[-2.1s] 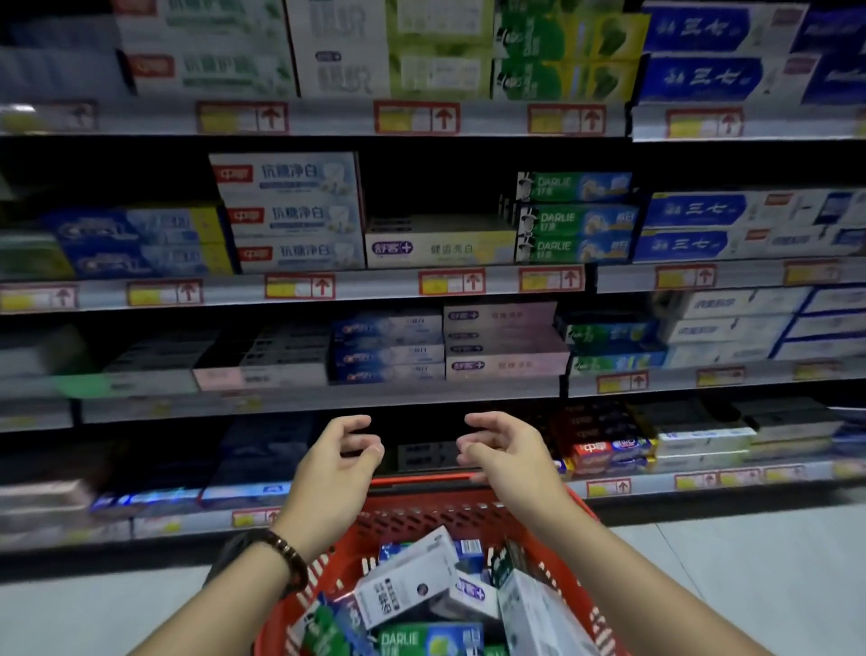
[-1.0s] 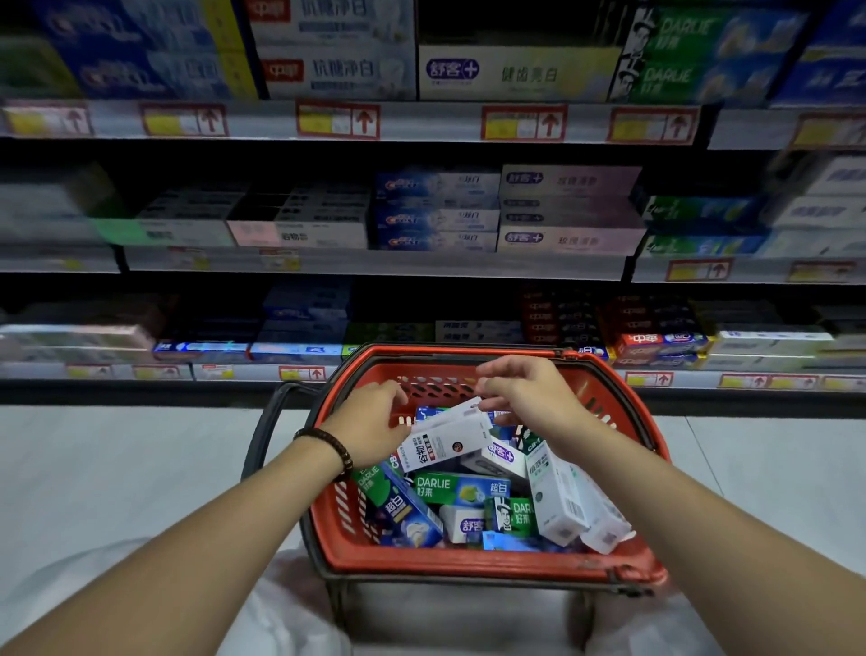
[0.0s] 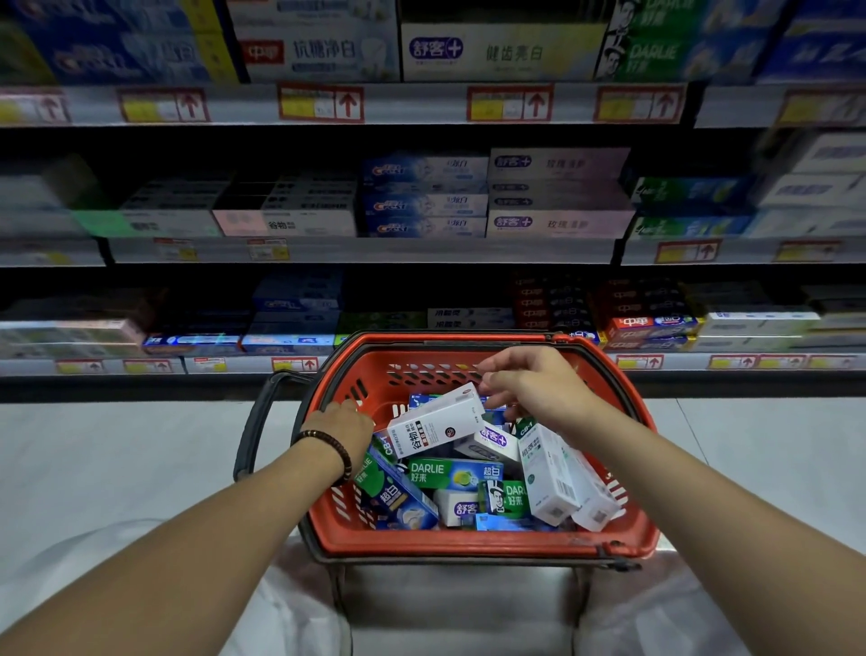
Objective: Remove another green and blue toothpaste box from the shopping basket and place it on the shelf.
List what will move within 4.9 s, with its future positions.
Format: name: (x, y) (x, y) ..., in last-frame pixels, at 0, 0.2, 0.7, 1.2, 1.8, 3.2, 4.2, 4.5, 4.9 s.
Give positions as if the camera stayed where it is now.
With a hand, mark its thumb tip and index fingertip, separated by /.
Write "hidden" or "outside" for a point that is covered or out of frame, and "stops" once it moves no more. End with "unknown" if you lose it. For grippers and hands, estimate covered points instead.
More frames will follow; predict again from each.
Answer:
green and blue Darlie toothpaste box: (394, 488) (399, 488) (432, 457) (469, 384) (471, 294) (492, 259) (514, 249) (540, 239) (565, 229)
left hand: (349, 450)/(354, 425) (362, 459)/(362, 428) (387, 415)/(378, 412) (392, 354)/(394, 358) (389, 293)/(400, 300) (405, 283)/(401, 271) (419, 276)/(410, 265) (434, 271)/(426, 264) (452, 260)/(443, 252)
right hand: (488, 381)/(481, 374) (493, 379)/(486, 373) (498, 377)/(490, 373) (516, 354)/(508, 353) (538, 316)/(532, 295) (558, 300)/(561, 271) (586, 274)/(572, 281) (604, 271)/(600, 266) (619, 264)/(614, 258)

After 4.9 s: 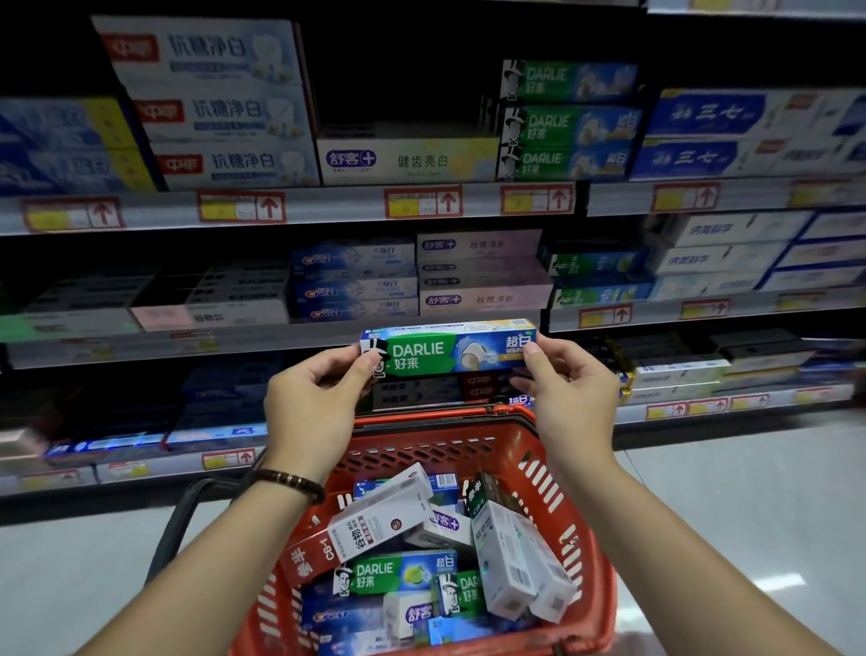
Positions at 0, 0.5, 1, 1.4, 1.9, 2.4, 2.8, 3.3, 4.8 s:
green and blue Darlie toothpaste box: (449, 349) (478, 304) (544, 219) (571, 141) (584, 94) (584, 79) stops
left hand: (373, 355)/(366, 346) (398, 317)/(385, 292) (463, 221)/(449, 202) (492, 150)/(484, 121) (517, 89)/(514, 75) (513, 81)/(508, 67) (513, 89)/(502, 78) (506, 99)/(501, 76) (481, 147)/(488, 140)
right hand: (535, 345)/(530, 339) (573, 303)/(571, 293) (639, 220)/(636, 210) (656, 149)/(662, 137) (671, 101)/(664, 83) (666, 83)/(671, 60) (667, 95)/(659, 72) (653, 121)/(661, 71) (602, 160)/(599, 160)

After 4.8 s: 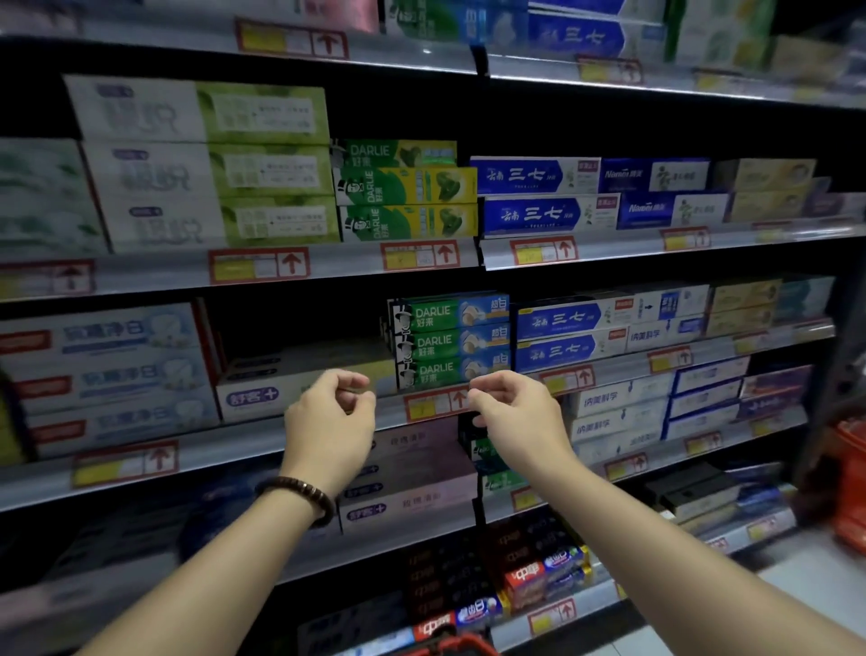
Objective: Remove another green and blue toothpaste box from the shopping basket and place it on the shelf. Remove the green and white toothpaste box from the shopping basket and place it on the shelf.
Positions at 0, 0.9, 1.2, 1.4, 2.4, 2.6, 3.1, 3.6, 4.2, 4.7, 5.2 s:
left hand: (364, 389)/(368, 384) outside outside outside outside outside outside outside outside outside outside
right hand: (474, 385)/(471, 385) (378, 640)/(367, 638) outside outside outside outside outside outside outside outside outside

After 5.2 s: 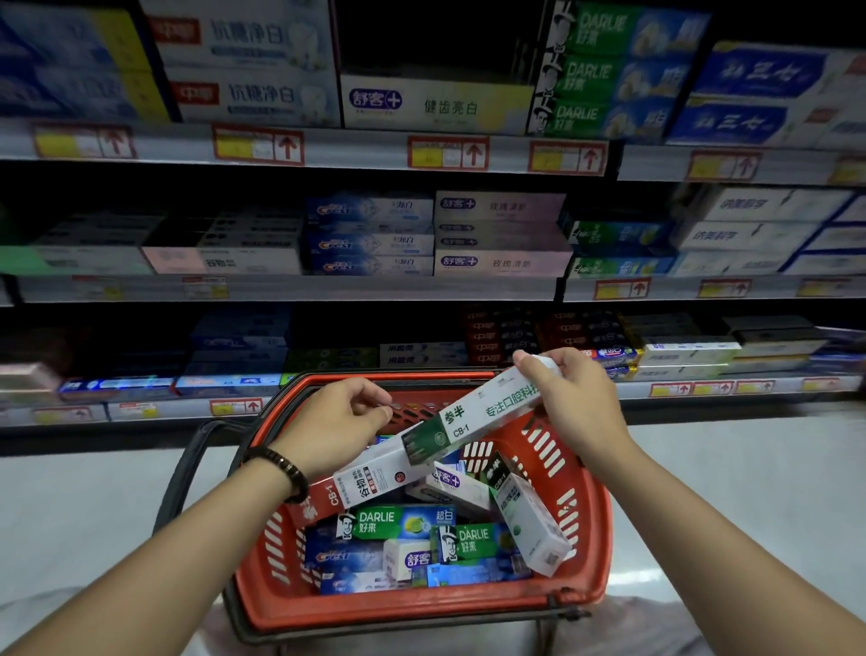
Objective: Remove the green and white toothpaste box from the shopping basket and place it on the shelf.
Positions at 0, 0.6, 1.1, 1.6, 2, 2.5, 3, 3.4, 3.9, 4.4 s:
green and white toothpaste box: (480, 410) (465, 383) (439, 373) (369, 370) (306, 360) (205, 346) (99, 265) (76, 222) (105, 205) (109, 212)
left hand: (389, 405)/(391, 401) (401, 410)/(378, 366) (368, 379)/(346, 345) (295, 373)/(272, 355) (220, 378)/(190, 351) (86, 378)/(49, 343) outside outside (21, 204)/outside (30, 202)/(10, 195)
right hand: (519, 348)/(532, 367) (536, 335)/(537, 369) (520, 343)/(512, 362) (456, 348)/(456, 372) (390, 340)/(390, 355) (298, 332)/(300, 340) (164, 272)/(175, 262) (130, 219)/(128, 202) (139, 215)/(151, 218) (166, 206)/(159, 211)

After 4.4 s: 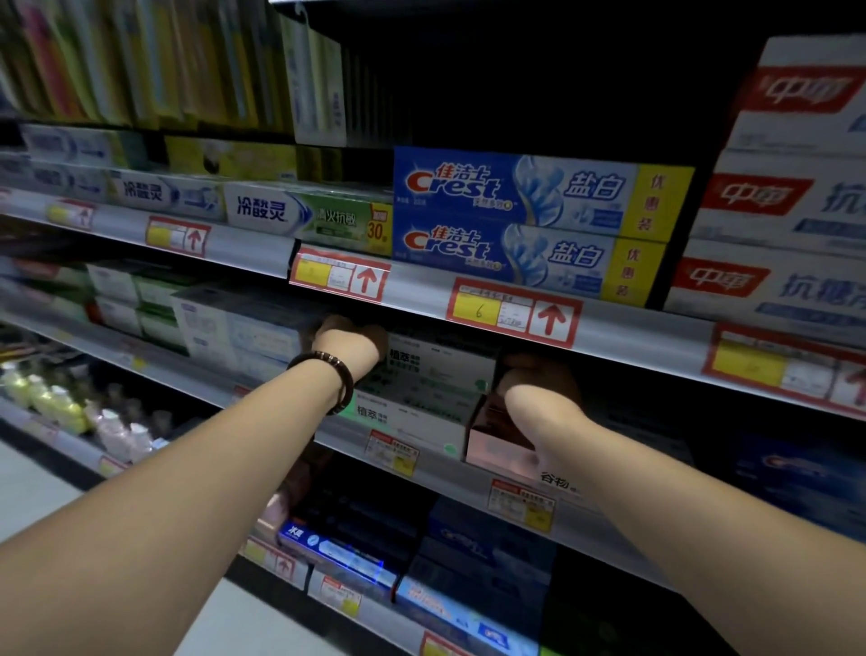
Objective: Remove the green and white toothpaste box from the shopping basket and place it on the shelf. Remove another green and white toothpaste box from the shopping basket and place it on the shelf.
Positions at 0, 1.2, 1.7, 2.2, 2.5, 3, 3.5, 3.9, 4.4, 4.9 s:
left hand: (371, 342)/(353, 329) (367, 344)/(352, 343) (427, 409)/(393, 379) outside/(720, 646) outside outside unknown
right hand: (510, 383)/(509, 393) (511, 402)/(512, 416) (569, 473)/(575, 448) outside unknown

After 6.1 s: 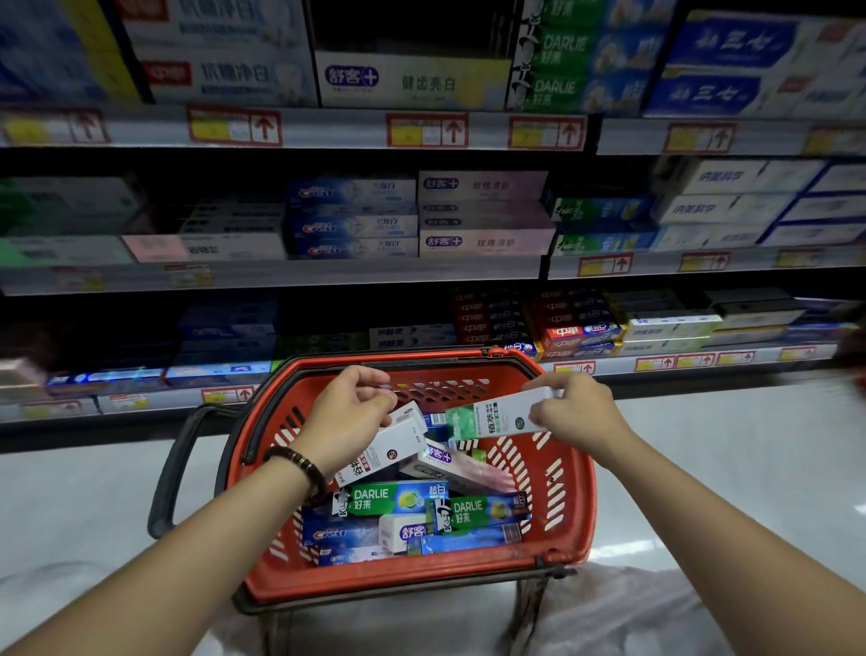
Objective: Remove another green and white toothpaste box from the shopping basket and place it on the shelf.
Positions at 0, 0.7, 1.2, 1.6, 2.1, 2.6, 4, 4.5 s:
green and white toothpaste box: (498, 415) (456, 360) (424, 343) (412, 329) (403, 331) (403, 333) (369, 323) (332, 321)
left hand: (392, 388)/(390, 375) (371, 408)/(362, 339) (353, 388)/(335, 332) (340, 369)/(324, 317) (337, 344)/(318, 307) (306, 352)/(315, 328) (290, 318)/(275, 325) (236, 321)/(228, 316)
right hand: (542, 407)/(531, 391) (528, 364)/(508, 345) (503, 349)/(482, 324) (494, 331)/(485, 306) (492, 314)/(489, 288) (500, 329)/(491, 301) (469, 315)/(469, 328) (445, 313)/(438, 319)

